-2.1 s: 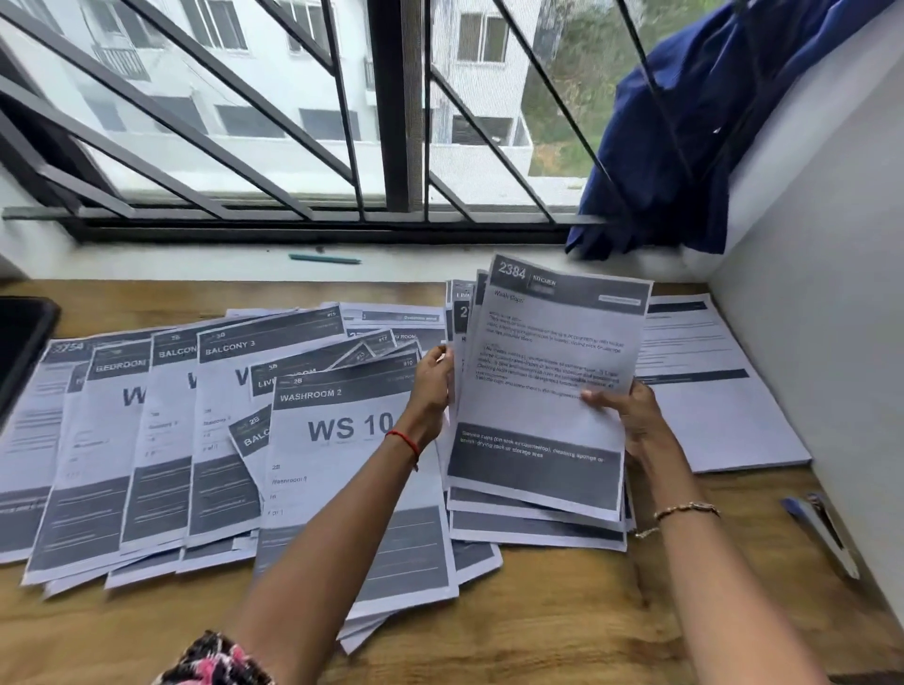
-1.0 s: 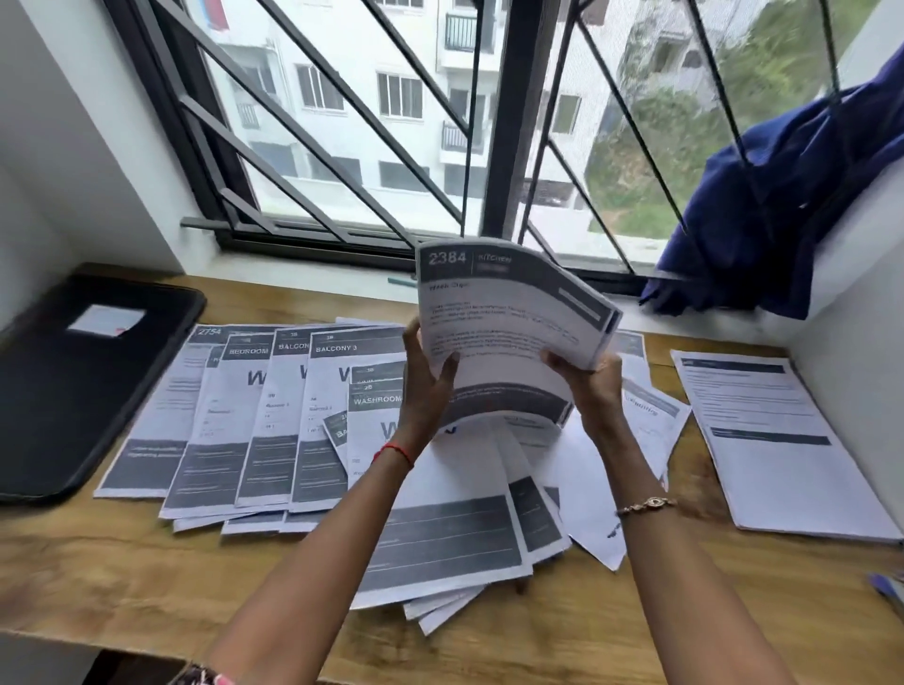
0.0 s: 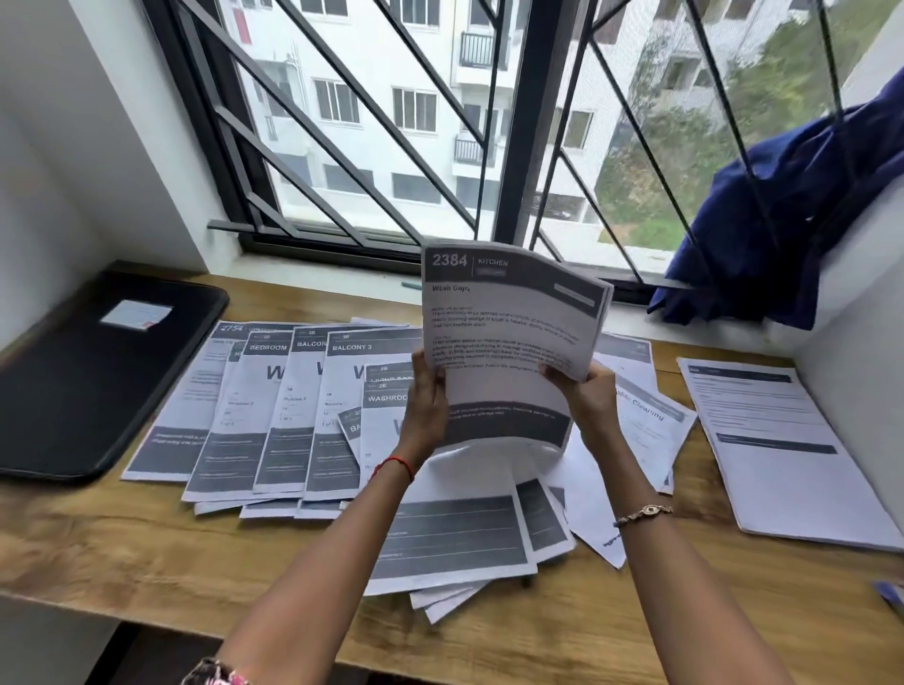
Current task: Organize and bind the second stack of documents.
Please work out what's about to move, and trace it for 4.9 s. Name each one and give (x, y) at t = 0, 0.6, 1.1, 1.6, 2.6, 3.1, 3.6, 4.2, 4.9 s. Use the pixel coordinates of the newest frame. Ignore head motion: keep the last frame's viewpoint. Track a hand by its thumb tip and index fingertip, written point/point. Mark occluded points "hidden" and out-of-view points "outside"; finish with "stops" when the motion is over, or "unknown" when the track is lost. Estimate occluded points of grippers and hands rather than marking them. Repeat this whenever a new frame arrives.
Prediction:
stack of printed task sheets: (508, 343) (501, 345) (502, 350) (493, 406) (489, 459) (485, 455) (458, 450) (388, 438) (346, 405)
left hand: (438, 363)/(444, 350) (424, 367)/(436, 361) (425, 360)/(427, 337) (419, 392)/(424, 385) (434, 433)/(424, 403) (432, 437)/(425, 411) (405, 433)/(398, 401) (334, 438)/(323, 401) (233, 410)/(219, 395)
right hand: (539, 366)/(546, 351) (540, 370)/(541, 361) (541, 358)/(548, 342) (539, 402)/(561, 363) (528, 443)/(535, 413) (530, 446)/(534, 413) (506, 431)/(518, 398) (433, 424)/(441, 405) (387, 398)/(395, 377)

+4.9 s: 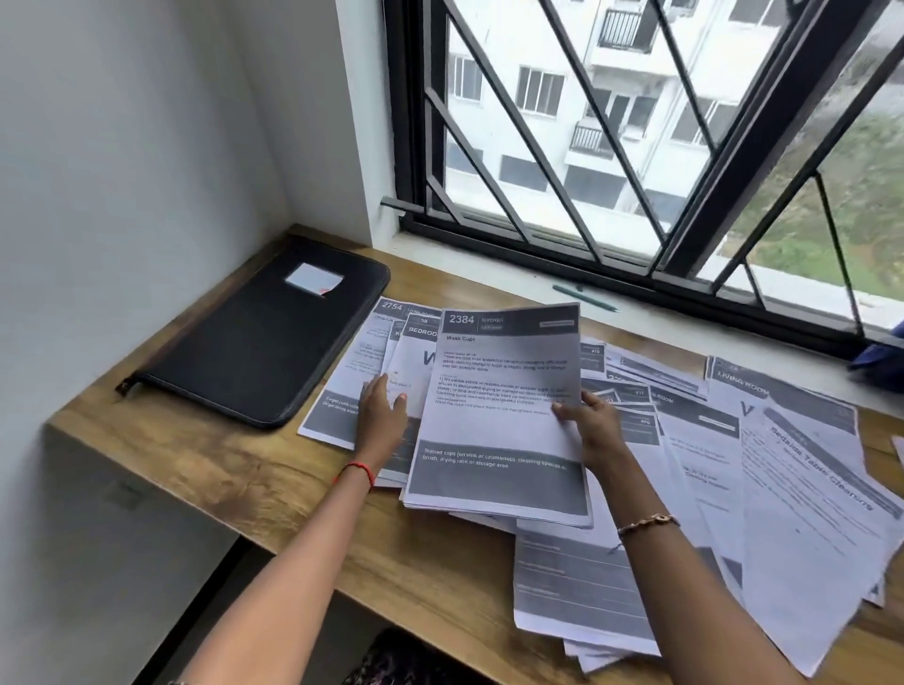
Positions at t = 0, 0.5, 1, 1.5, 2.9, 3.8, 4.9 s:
stack of printed task sheets: (503, 410) (496, 382) (488, 393) (489, 391) (560, 395) (527, 392) (575, 387)
printed sheet numbered 2754: (353, 370) (353, 370) (377, 366) (385, 372) (472, 371) (526, 384) (573, 380)
left hand: (401, 393)/(386, 373) (410, 407)/(413, 376) (375, 370)/(353, 348) (378, 371)/(354, 356) (416, 353)/(414, 371) (430, 349)/(431, 347) (459, 359)/(470, 352)
right hand: (549, 414)/(556, 392) (530, 400)/(542, 381) (525, 410)/(533, 391) (526, 405)/(540, 386) (538, 404)/(545, 383) (567, 411)/(578, 387) (595, 411)/(604, 394)

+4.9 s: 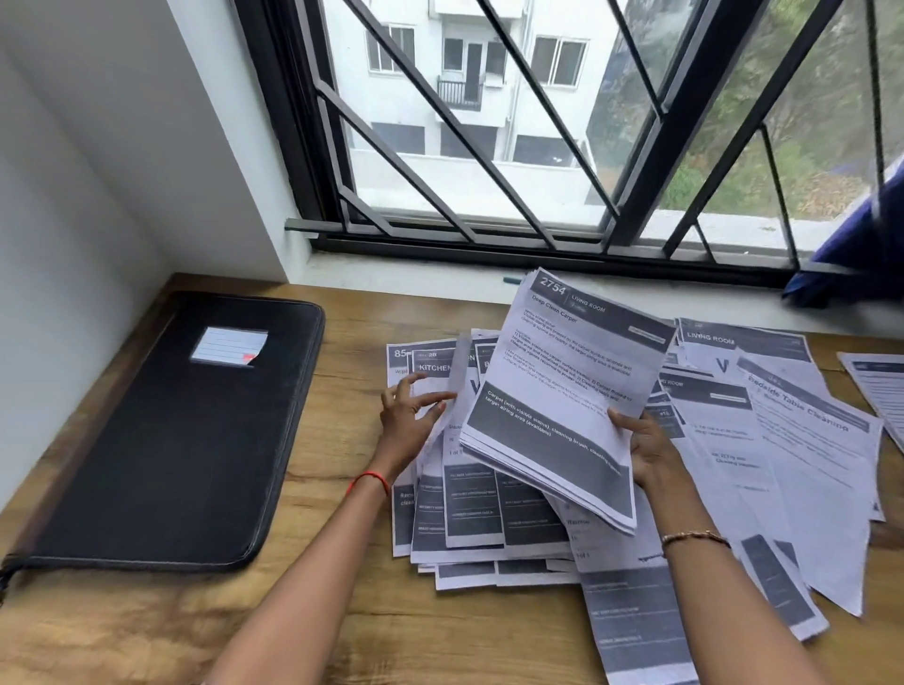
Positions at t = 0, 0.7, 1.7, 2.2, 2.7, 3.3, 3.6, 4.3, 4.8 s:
bunch of printed sheets headed 1623: (400, 370) (400, 370) (400, 370) (441, 395) (445, 396) (436, 399) (432, 395) (425, 389) (424, 394)
left hand: (444, 401)/(455, 390) (454, 421)/(436, 384) (455, 407)/(437, 384) (465, 406)/(453, 392) (459, 406)/(426, 376) (447, 391)/(425, 364) (439, 398)/(421, 393) (444, 403)/(436, 392) (439, 401)/(420, 392)

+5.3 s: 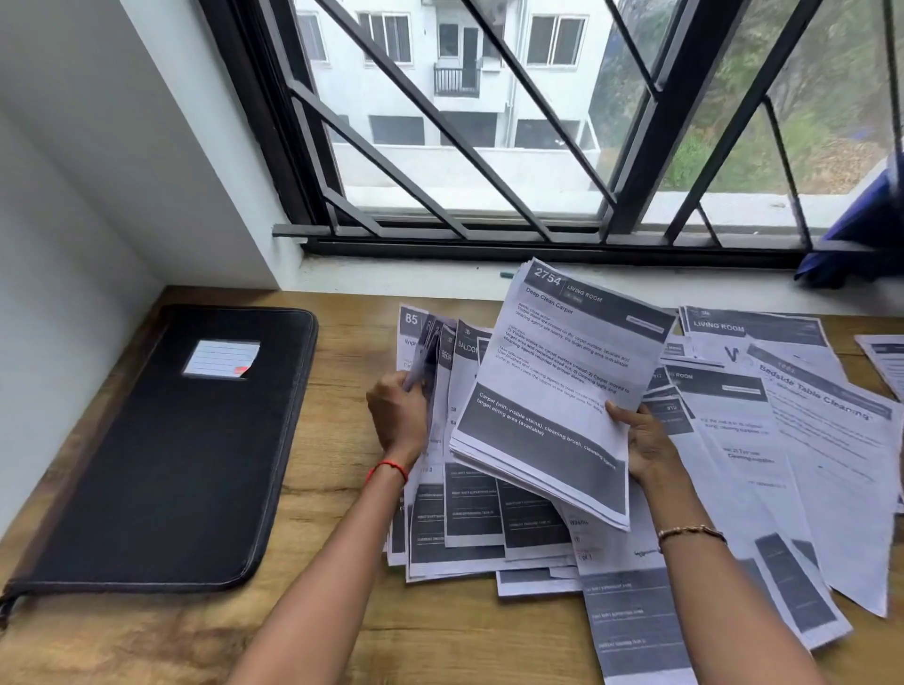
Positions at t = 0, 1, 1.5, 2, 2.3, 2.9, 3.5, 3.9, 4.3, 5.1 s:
stack of printed task sheets: (561, 390) (572, 392) (604, 399) (562, 444) (563, 448) (566, 453) (570, 375) (562, 367) (558, 390) (532, 447)
printed sheet numbered 2754: (561, 386) (572, 387) (606, 375) hidden hidden hidden hidden hidden hidden hidden
bunch of printed sheets headed 1623: (421, 388) (304, 304) (467, 389) (555, 440) (559, 445) (566, 454) (570, 375) (562, 367) (558, 390) (533, 447)
left hand: (412, 377)/(423, 396) (196, 265)/(196, 291) (380, 320)/(368, 341) (489, 352)/(458, 325) (484, 414)/(492, 402) (520, 440)/(496, 390) (514, 380)/(479, 340) (512, 369)/(489, 340) (507, 365)/(500, 344) (471, 391)/(450, 347)
right hand: (601, 410)/(604, 387) (614, 405)/(621, 381) (598, 423)/(598, 394) (621, 445)/(619, 422) (628, 457)/(622, 437) (612, 439)/(618, 415) (614, 395)/(635, 367) (607, 370)/(627, 361) (599, 353)/(617, 344) (574, 424)/(576, 399)

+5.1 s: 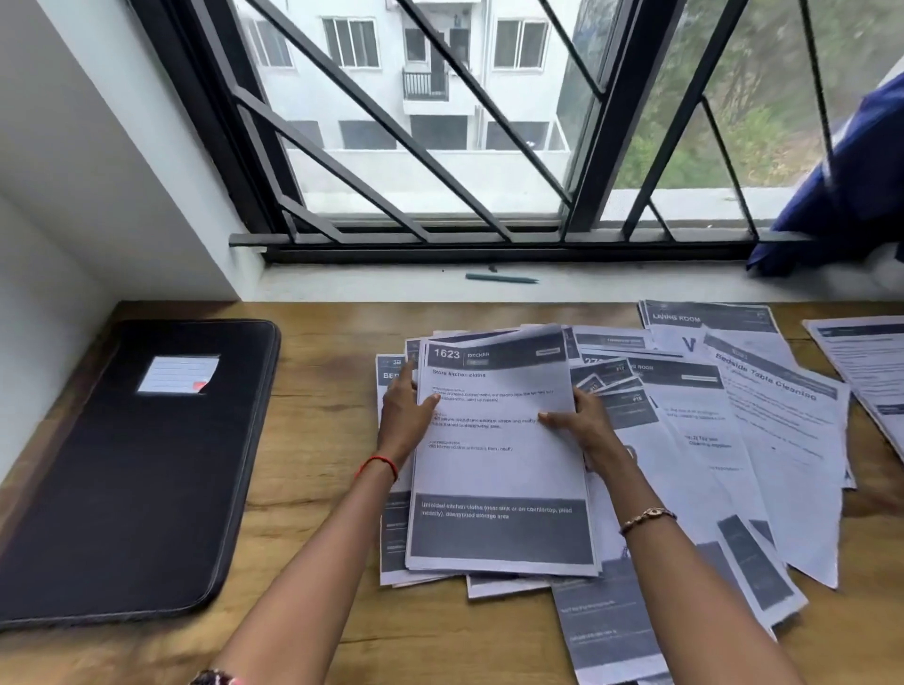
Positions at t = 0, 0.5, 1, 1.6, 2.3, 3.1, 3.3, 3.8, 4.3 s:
left hand: (436, 393)/(415, 351) (437, 366)/(431, 345) (442, 376)/(439, 376) (429, 390)/(444, 385) (434, 372)/(414, 349) (425, 391)/(432, 380) (430, 384)/(432, 381) (436, 375)/(431, 371) (438, 383)/(434, 382)

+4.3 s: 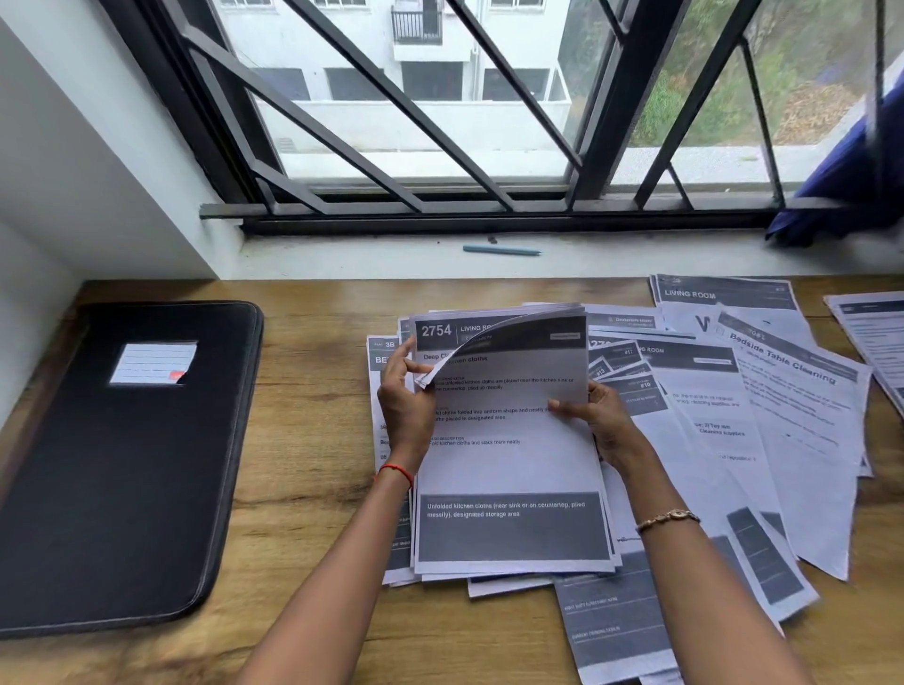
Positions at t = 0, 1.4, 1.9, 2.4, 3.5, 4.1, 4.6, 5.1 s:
left hand: (434, 371)/(430, 370) (428, 373)/(431, 369) (428, 368)/(427, 356) (427, 366)/(420, 348) (427, 368)/(422, 348) (430, 369)/(419, 341) (427, 367)/(416, 342) (429, 366)/(406, 339)

